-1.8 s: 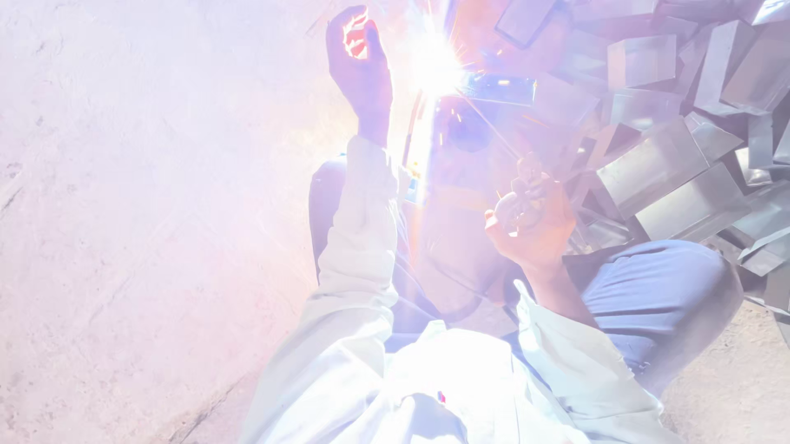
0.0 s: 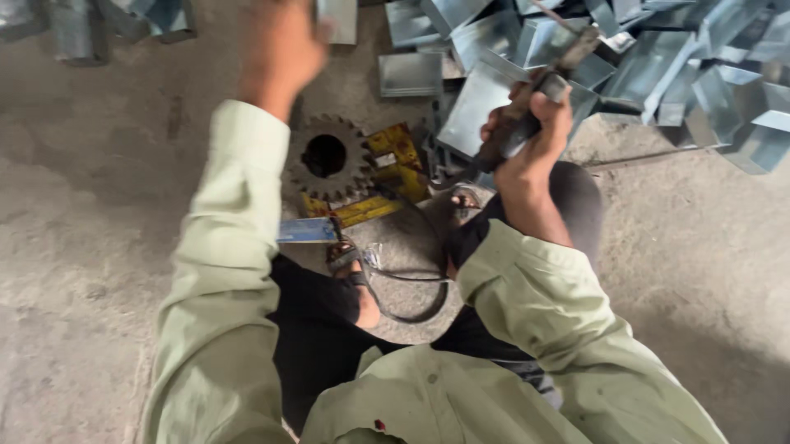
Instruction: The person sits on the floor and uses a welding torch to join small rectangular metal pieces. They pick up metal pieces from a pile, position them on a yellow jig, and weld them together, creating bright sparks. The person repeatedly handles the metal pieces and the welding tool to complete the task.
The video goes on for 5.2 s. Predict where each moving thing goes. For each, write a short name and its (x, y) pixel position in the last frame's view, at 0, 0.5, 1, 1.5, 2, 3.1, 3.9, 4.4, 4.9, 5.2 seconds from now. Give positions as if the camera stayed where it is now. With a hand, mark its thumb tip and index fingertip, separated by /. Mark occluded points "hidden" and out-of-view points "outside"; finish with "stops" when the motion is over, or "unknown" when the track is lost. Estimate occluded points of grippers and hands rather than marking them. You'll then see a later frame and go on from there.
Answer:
black welding electrode holder with rod: (533, 109) (526, 101) (457, 116) (424, 138) (417, 142) (423, 136) (419, 139) (414, 134) (412, 134) (423, 131)
rectangular sheet metal box: (484, 109) (461, 92) (286, 134) (241, 120) (206, 120) stops
left hand: (330, 23)/outside (430, 85)/(429, 79) (289, 121)/(291, 108) (281, 126)/(273, 105) (250, 94)/(243, 83) (235, 82)/(233, 73) (233, 84)/(230, 81) (229, 87)/(225, 83) (225, 85)/(223, 79) (176, 79)/(174, 71)
right hand: (545, 101)/(536, 79) (516, 102)/(520, 90) (424, 142)/(452, 111) (406, 169)/(424, 118) (401, 176)/(416, 128) (407, 171)/(417, 131) (395, 164)/(417, 120) (399, 167)/(413, 120) (399, 167)/(412, 129) (400, 163)/(418, 117)

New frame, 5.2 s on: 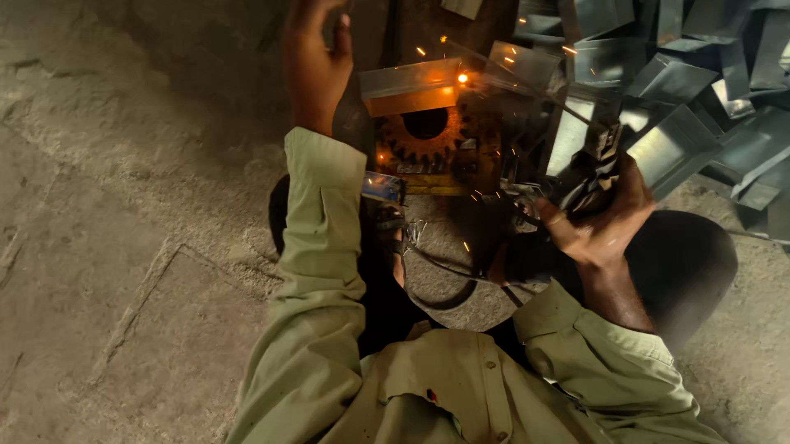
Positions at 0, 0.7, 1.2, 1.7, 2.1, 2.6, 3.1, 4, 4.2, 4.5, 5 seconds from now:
black welding electrode holder with rod: (590, 175) (516, 188) (510, 185) (548, 160) (567, 149) (519, 188) stops
left hand: (342, 14)/(343, 3) (278, 23)/(282, 50) (274, 27)/(270, 65) (267, 27)/(267, 68) (265, 28)/(264, 48) (264, 26)/(264, 65) (268, 29)/(264, 65) (276, 26)/(265, 56) (275, 32)/(269, 56) (276, 31)/(271, 53) (276, 26)/(273, 43)
right hand: (548, 197)/(589, 157) (486, 211)/(519, 159) (481, 208)/(515, 156) (531, 169)/(548, 147) (564, 153)/(561, 142) (489, 210)/(531, 165) (484, 212)/(522, 165) (484, 210)/(523, 165) (480, 207)/(522, 162) (486, 211)/(524, 167) (488, 202)/(513, 172)

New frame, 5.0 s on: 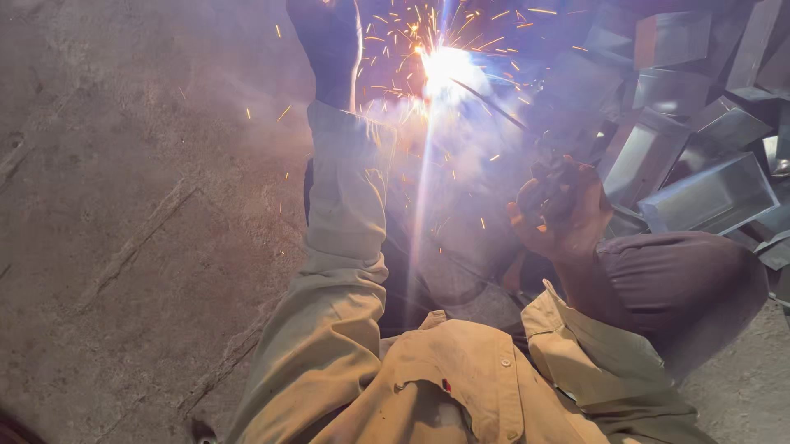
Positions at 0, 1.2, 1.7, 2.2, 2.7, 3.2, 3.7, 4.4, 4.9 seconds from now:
black welding electrode holder with rod: (549, 185) (685, 133) (681, 132) (676, 156) (659, 158) (664, 167) (658, 165) (648, 155) (651, 158)
rectangular sheet metal box: (489, 79) (495, 136) (487, 123) (502, 67) (505, 64) (510, 81) (533, 93) stops
left hand: outside (477, 85)/(478, 92) (457, 132)/(466, 135) (481, 47)/(497, 43) (467, 70)/(484, 38) (472, 84)/(475, 76) (485, 60)/(489, 12) (467, 2)/outside (468, 1)/outside
right hand: (518, 197)/(552, 171) (656, 129)/(713, 132) (629, 145)/(706, 125) (627, 172)/(704, 153) (614, 181)/(687, 154) (622, 191)/(690, 157) (617, 188)/(682, 159) (610, 184)/(681, 148) (609, 179)/(667, 154)

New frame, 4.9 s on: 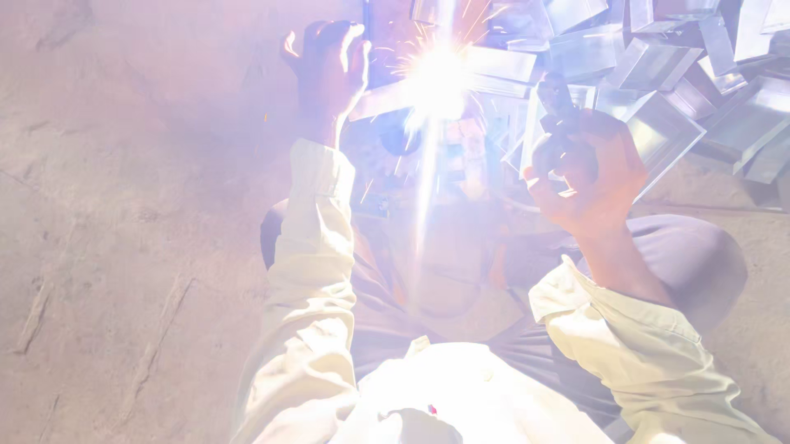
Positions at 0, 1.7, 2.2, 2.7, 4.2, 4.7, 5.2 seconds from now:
black welding electrode holder with rod: (559, 133) (503, 142) (497, 136) (576, 109) (506, 160) (514, 171) (711, 102)
right hand: (533, 163)/(569, 126) (489, 180)/(518, 127) (487, 175)/(514, 119) (581, 86)/(588, 85) (491, 187)/(512, 149) (504, 187)/(535, 141) (649, 129)/(749, 75)

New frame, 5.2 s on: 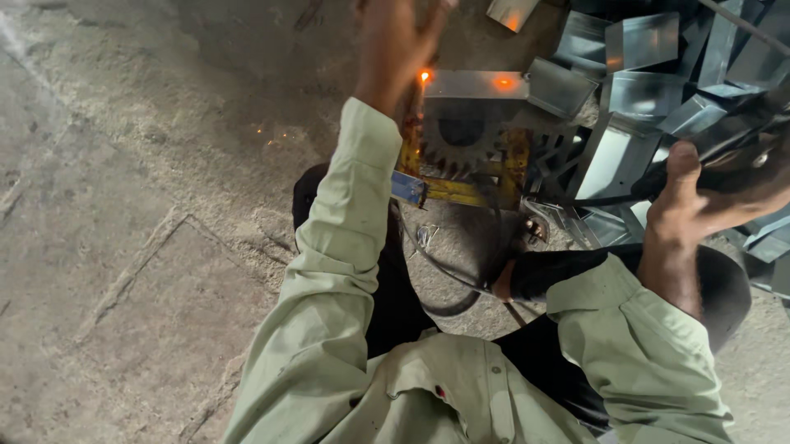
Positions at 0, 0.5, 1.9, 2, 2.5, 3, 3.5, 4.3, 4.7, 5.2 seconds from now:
black welding electrode holder with rod: (741, 142) outside (755, 149) (739, 148) (678, 141) (674, 140) (659, 143) (654, 150) stops
rectangular sheet metal box: (475, 94) (476, 98) outside stops
rectangular sheet metal box: hidden hidden (597, 95) (535, 96) (513, 77) (508, 71) (501, 73) stops
right hand: (677, 154)/(781, 124) (724, 153)/outside (778, 136)/(788, 144) (758, 135)/(777, 143) (642, 161)/(711, 133) (632, 164)/(698, 134) (623, 174)/(690, 135) (618, 178)/(677, 138) stops

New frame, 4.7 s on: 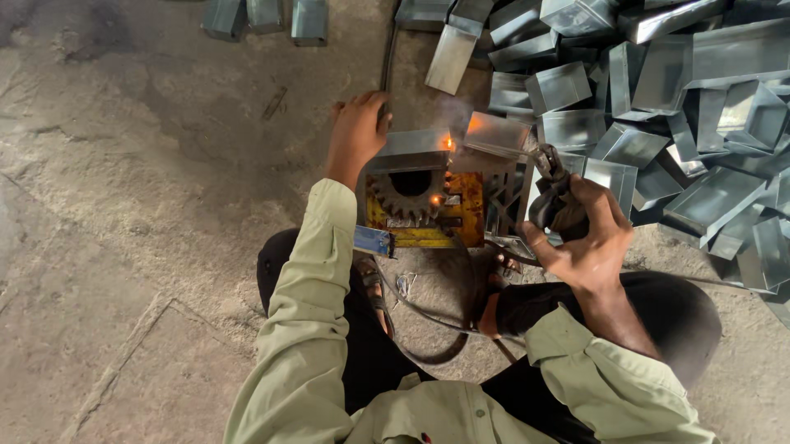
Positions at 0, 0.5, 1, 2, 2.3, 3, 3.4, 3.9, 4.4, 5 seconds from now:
black welding electrode holder with rod: (555, 195) (554, 192) (558, 187) (559, 185) (558, 187) (572, 185) (492, 191) stops
left hand: (386, 116)/(386, 100) (384, 108)/(384, 92) (384, 105)/(385, 92) (386, 106)/(387, 92) (383, 107)/(385, 94) (361, 96)/(359, 78) (303, 73)/(295, 76) (297, 78)/(291, 76) (296, 80)/(291, 79) (311, 76)/(302, 87)
right hand: (535, 223)/(575, 182) (534, 221)/(575, 178) (543, 216)/(580, 178) (539, 214)/(572, 178) (536, 211)/(570, 176) (547, 209)/(580, 176) (477, 222)/(506, 179) (476, 217)/(500, 174) (471, 217)/(495, 177) (474, 216)/(487, 186)

